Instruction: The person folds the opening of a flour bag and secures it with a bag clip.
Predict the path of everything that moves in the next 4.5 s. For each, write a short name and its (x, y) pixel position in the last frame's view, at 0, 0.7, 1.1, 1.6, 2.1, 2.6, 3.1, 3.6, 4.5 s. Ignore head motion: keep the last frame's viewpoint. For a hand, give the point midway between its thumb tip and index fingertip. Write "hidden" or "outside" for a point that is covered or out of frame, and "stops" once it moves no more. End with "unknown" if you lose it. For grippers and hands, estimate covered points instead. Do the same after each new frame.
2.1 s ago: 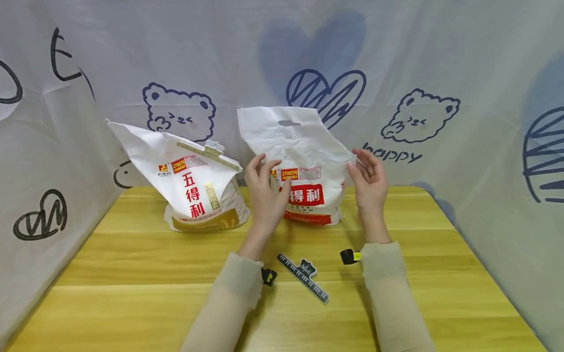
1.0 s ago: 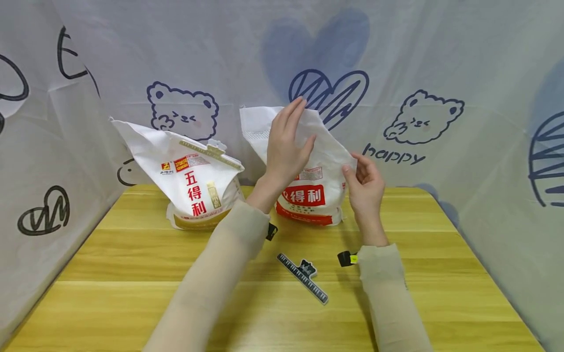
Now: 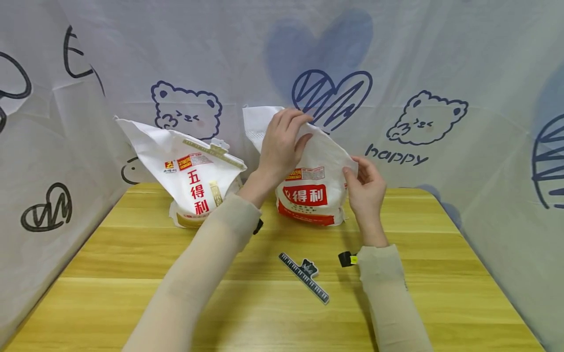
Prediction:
left hand: (307, 127) (298, 137) (293, 141) (302, 146) (303, 135) stops
right hand: (343, 162) (342, 163) (341, 167) (330, 167) (334, 164) (334, 165) (338, 165) (338, 166) (331, 172)

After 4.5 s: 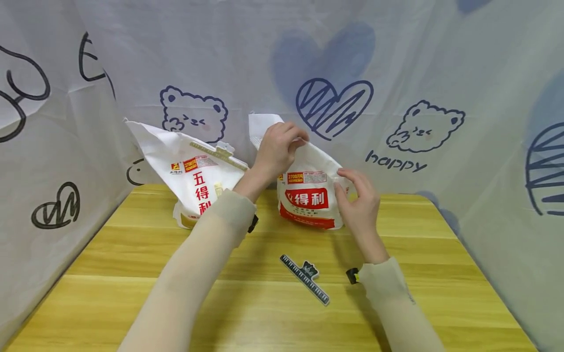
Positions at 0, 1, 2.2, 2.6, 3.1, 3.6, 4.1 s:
black piano-key bag clip: (306, 278) (306, 278) (306, 278) (306, 273) (304, 268) (305, 259) (308, 243)
right hand: (332, 177) (296, 244) (300, 264) (301, 261) (301, 255) (304, 247) (311, 233)

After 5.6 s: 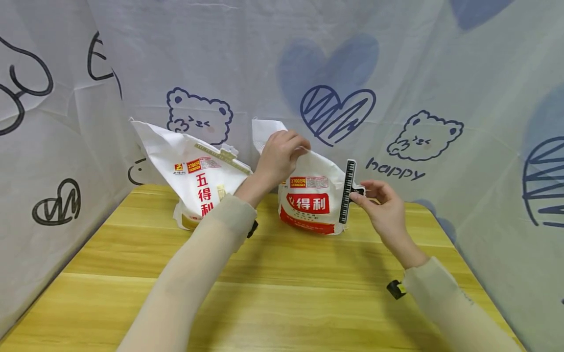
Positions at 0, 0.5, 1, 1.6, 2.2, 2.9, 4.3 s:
black piano-key bag clip: (348, 192) (350, 175) (354, 161) (348, 154) (339, 161) (333, 166) (329, 170)
right hand: (351, 188) (352, 172) (356, 157) (351, 150) (340, 156) (334, 161) (326, 164)

